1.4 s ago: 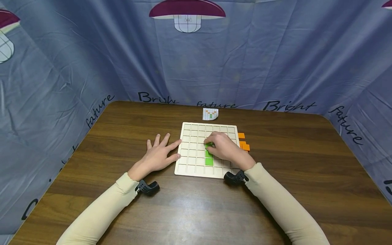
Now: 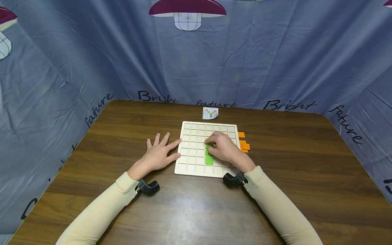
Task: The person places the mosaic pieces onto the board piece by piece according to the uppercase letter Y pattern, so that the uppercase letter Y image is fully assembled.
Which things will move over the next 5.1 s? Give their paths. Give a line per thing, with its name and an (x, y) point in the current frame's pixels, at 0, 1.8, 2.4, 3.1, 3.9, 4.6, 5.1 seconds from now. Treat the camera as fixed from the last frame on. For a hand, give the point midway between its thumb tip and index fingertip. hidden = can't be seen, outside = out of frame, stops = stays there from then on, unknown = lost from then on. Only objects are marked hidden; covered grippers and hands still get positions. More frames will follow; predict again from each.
right hand: (211, 145) (210, 145) (210, 145) (229, 142) (249, 146) stops

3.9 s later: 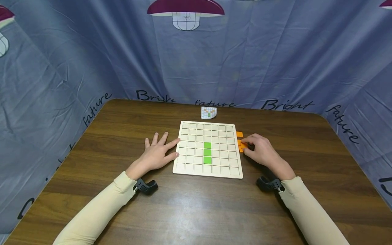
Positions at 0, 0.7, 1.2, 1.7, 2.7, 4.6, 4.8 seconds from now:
orange square mosaic tile: (244, 146) (244, 145) (245, 145) (245, 145) (244, 144) (204, 137) (202, 136)
right hand: (247, 145) (246, 145) (246, 146) (247, 147) (244, 145) (204, 139) (202, 138)

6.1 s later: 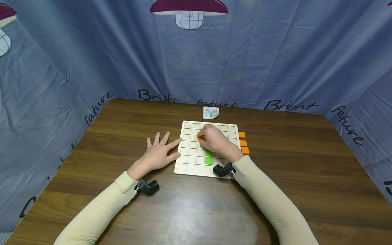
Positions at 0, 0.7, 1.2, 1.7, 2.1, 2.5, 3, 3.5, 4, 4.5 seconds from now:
right hand: (204, 140) (203, 140) (207, 136) (235, 137) (244, 145) (247, 148) (248, 148) (246, 150) stops

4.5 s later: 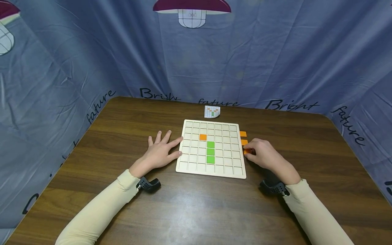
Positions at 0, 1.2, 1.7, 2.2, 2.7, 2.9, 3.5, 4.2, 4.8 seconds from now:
orange square mosaic tile: (247, 151) (248, 151) (248, 151) (248, 150) (242, 145) (238, 142) (224, 136) (204, 130) (198, 129)
right hand: (249, 152) (249, 152) (250, 152) (249, 151) (243, 146) (238, 143) (225, 138) (205, 133) (200, 132)

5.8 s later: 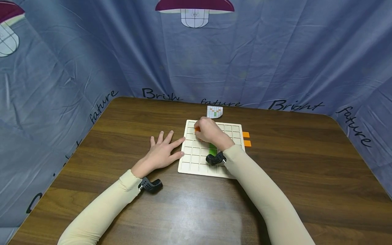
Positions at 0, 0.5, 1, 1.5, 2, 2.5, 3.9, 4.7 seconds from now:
right hand: (202, 133) (202, 133) (202, 134) (200, 131) (201, 129) (217, 130) (248, 142) (250, 143)

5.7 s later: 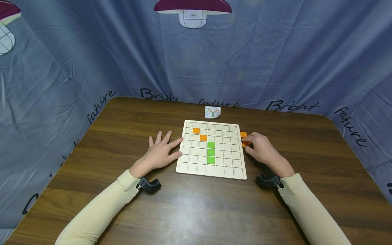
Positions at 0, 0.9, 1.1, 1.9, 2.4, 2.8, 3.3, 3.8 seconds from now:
orange square mosaic tile: (246, 144) (241, 142) (239, 141) (229, 139) (222, 138) (219, 139) stops
right hand: (248, 143) (243, 142) (241, 141) (230, 138) (223, 138) stops

